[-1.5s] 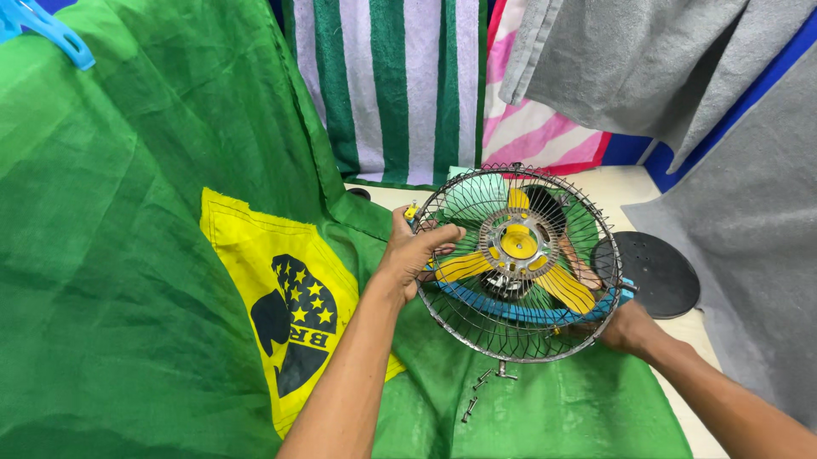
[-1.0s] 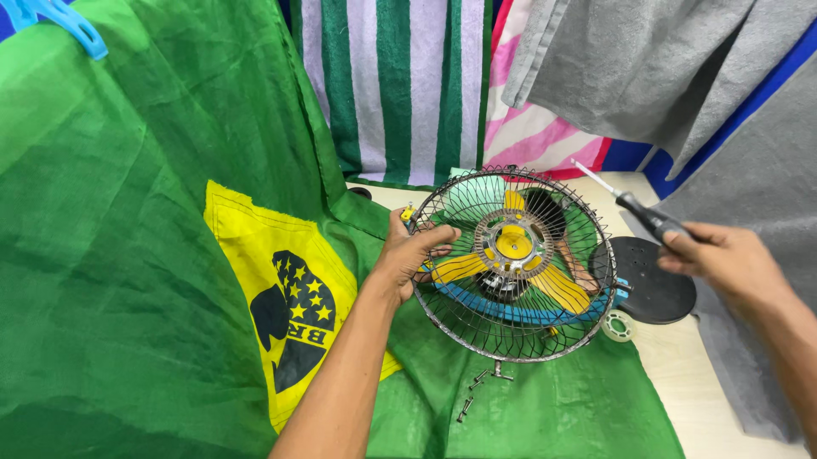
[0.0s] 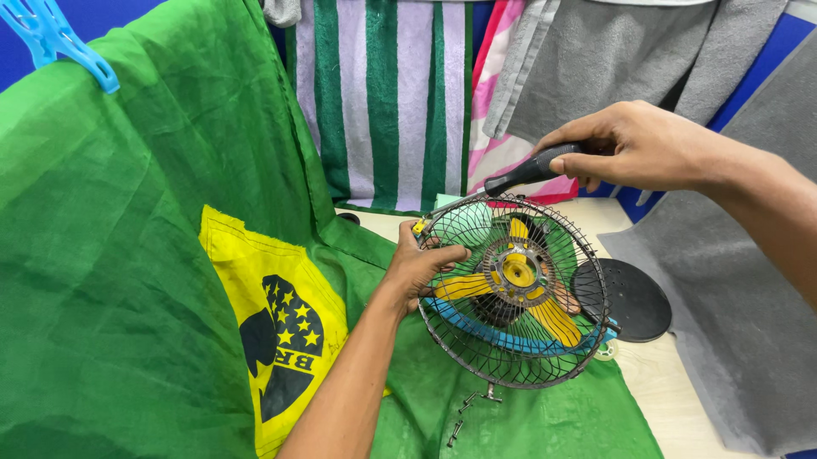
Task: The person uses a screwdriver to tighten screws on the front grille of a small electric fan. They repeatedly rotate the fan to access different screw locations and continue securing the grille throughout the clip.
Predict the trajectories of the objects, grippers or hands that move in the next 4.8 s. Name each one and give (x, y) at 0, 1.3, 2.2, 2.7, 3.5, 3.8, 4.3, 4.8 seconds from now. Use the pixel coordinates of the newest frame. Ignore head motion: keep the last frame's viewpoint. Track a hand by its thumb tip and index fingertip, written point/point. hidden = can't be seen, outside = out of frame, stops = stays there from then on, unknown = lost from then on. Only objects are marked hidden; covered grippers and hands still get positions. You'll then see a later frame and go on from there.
black-handled screwdriver: (513, 179) (491, 140) (495, 153) (498, 151) (505, 139) (575, 153) (568, 282) hidden
right hand: (552, 169)/(540, 149) (504, 131)/(506, 130) (503, 123)/(524, 125) (499, 126)/(532, 134) (531, 158)/(527, 126) (582, 164)/(587, 177) (570, 294)/(567, 294) (501, 180)/(506, 182)

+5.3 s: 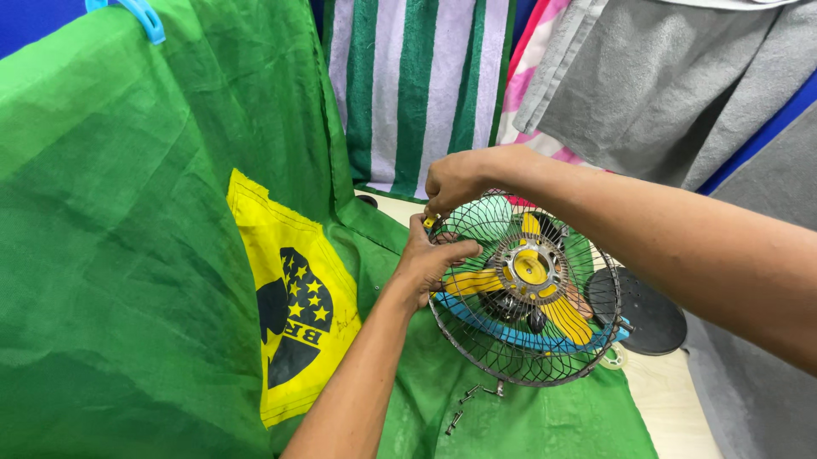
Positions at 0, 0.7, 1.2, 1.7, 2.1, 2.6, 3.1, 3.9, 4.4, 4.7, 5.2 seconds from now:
right hand: (431, 214)/(447, 210) (437, 221)/(452, 215) (448, 215)/(443, 207) (440, 222)/(455, 215) (444, 223)/(450, 221) (442, 224)/(444, 218) (437, 221)/(454, 219) (444, 218)/(454, 218) (434, 220)/(445, 212) (432, 222)/(440, 217) (437, 219)/(438, 211)

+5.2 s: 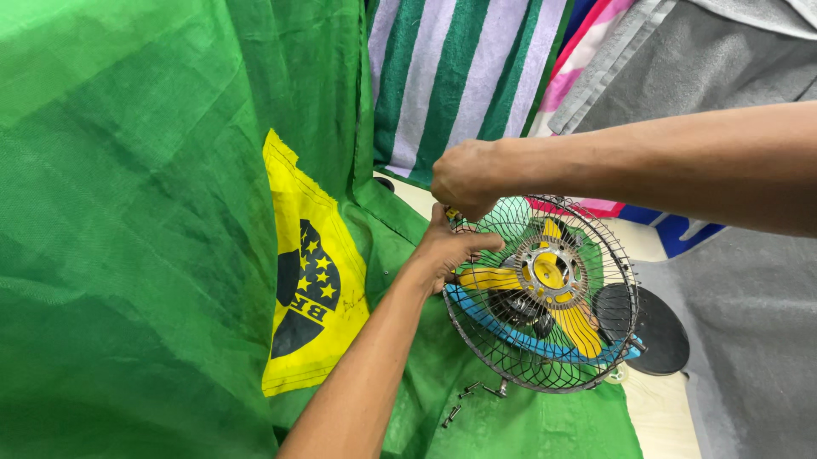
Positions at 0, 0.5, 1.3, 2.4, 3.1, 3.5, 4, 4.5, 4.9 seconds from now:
right hand: (472, 203)/(473, 196) (465, 206)/(481, 205) (470, 205)/(480, 195) (461, 209)/(471, 203) (468, 199)/(479, 194) (464, 199)/(480, 194) (473, 201)/(482, 195) (469, 200)/(470, 192) (456, 195)/(482, 200)

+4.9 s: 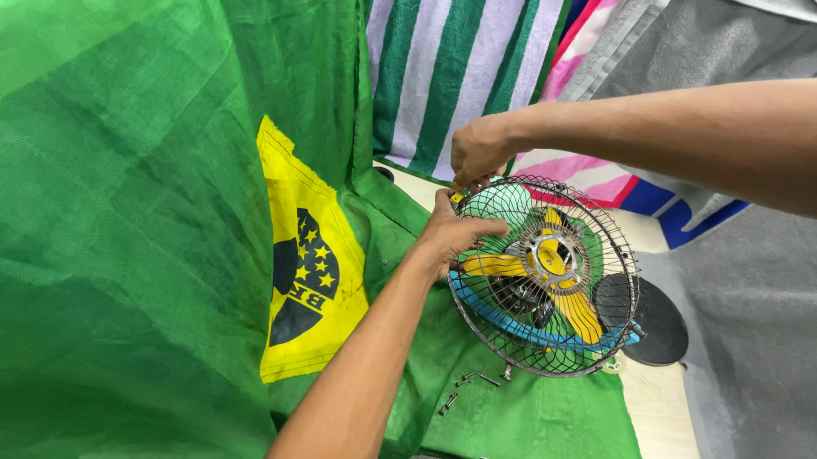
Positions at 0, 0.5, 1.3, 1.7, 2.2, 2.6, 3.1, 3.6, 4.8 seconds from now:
right hand: (453, 186)/(479, 191) (458, 199)/(462, 187) (460, 198)/(468, 186) (455, 194)/(467, 186) (457, 192)/(484, 193) (462, 196)/(474, 184) (457, 193)/(475, 183) stops

